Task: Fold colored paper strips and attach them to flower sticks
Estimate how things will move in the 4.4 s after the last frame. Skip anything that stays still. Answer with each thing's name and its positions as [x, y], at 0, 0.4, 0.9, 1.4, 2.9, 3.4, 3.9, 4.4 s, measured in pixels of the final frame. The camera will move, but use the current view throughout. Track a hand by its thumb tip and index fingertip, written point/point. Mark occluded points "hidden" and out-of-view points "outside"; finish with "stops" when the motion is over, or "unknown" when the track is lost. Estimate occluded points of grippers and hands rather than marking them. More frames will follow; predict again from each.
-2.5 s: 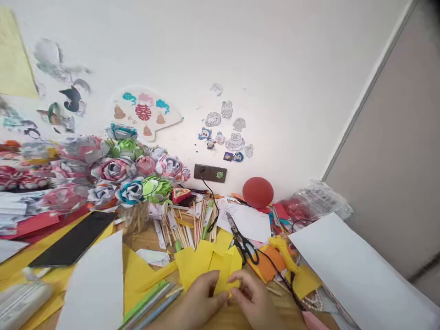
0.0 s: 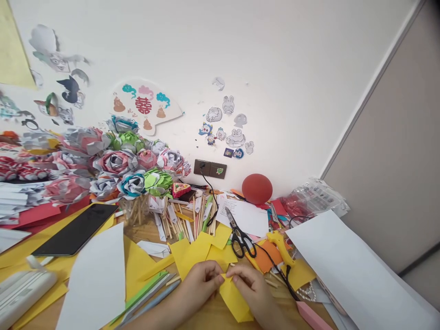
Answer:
folded yellow paper: [234, 298] [236, 296] [235, 294] [234, 295] [227, 283] [228, 277] [229, 273] [229, 272]
left hand: [229, 275]/[221, 284] [230, 273]/[222, 285] [228, 273]/[221, 289] [225, 275]/[219, 289] [225, 269]/[219, 275] [224, 260]/[216, 271] [224, 260]/[223, 267] [224, 258]/[224, 263]
right hand: [233, 277]/[226, 279] [234, 276]/[228, 274] [231, 280]/[227, 274] [231, 280]/[225, 271] [230, 276]/[227, 272] [235, 265]/[233, 276] [238, 265]/[230, 263] [239, 263]/[231, 262]

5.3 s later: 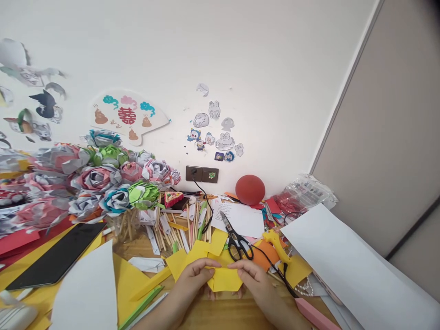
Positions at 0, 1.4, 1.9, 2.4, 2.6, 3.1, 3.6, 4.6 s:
folded yellow paper: [225, 280] [227, 284] [226, 284] [227, 283] [227, 282] [230, 294] [228, 284] [228, 266]
left hand: [218, 268]/[221, 268] [224, 274]/[221, 280] [225, 272]/[221, 280] [224, 274]/[221, 281] [223, 273]/[219, 281] [227, 280]/[227, 286] [222, 272]/[222, 277] [214, 272]/[217, 271]
right hand: [237, 269]/[228, 270] [233, 274]/[228, 274] [233, 275]/[227, 274] [236, 271]/[229, 268] [240, 265]/[232, 262] [230, 279]/[230, 280] [243, 259]/[236, 263] [240, 268]/[241, 266]

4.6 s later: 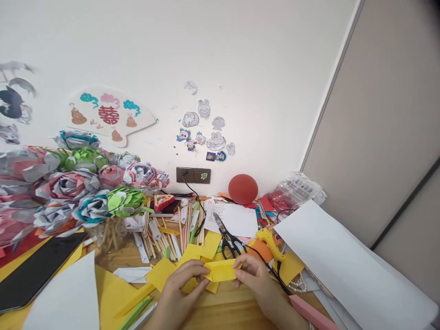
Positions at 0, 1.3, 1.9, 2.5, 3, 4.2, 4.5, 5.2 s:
folded yellow paper: [221, 270] [219, 284] [219, 271] stops
left hand: [207, 278]/[209, 277] [210, 284]/[214, 286] [213, 286]/[212, 267] [210, 277]/[207, 278] [210, 277]/[207, 274] [212, 273]/[208, 284] [210, 272]/[207, 287] [215, 277]/[208, 263]
right hand: [234, 271]/[235, 269] [228, 281]/[222, 280] [232, 283]/[225, 263] [231, 279]/[228, 264] [233, 274]/[230, 267] [232, 269]/[235, 262] stops

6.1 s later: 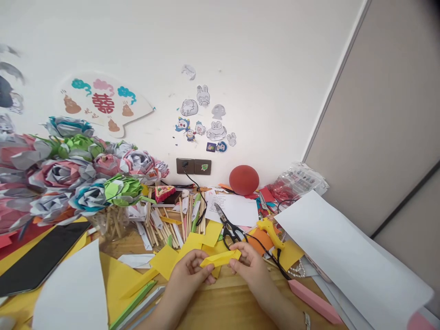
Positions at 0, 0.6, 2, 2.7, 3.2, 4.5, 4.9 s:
folded yellow paper: [221, 258] [221, 258] [221, 265] [221, 272] [223, 271] [221, 277] [222, 276]
left hand: [216, 263]/[208, 261] [216, 263]/[207, 260] [218, 266]/[211, 266] [222, 282]/[218, 278] [228, 282]/[222, 280] [215, 263]/[221, 276] [223, 273]/[219, 278]
right hand: [230, 262]/[232, 251] [231, 261]/[232, 250] [229, 265]/[227, 254] [229, 274]/[223, 257] [220, 280]/[219, 261] [231, 272]/[223, 267] [226, 267]/[222, 269]

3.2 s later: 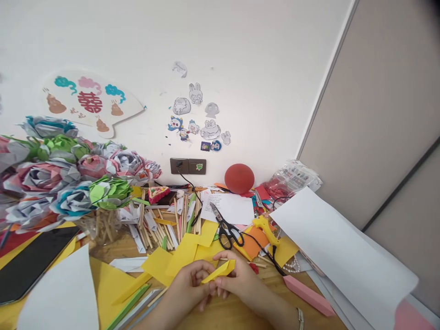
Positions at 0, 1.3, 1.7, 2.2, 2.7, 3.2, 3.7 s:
left hand: [224, 282]/[217, 280] [210, 264]/[217, 276] [219, 274]/[215, 278] [219, 274]/[217, 279] [216, 272]/[216, 272] [213, 268]/[213, 265] [211, 268]/[205, 266]
right hand: [216, 281]/[215, 261] [226, 272]/[218, 267] [222, 267]/[218, 269] [223, 266]/[219, 268] [225, 267]/[221, 264] [224, 262]/[224, 266] [228, 263]/[221, 253]

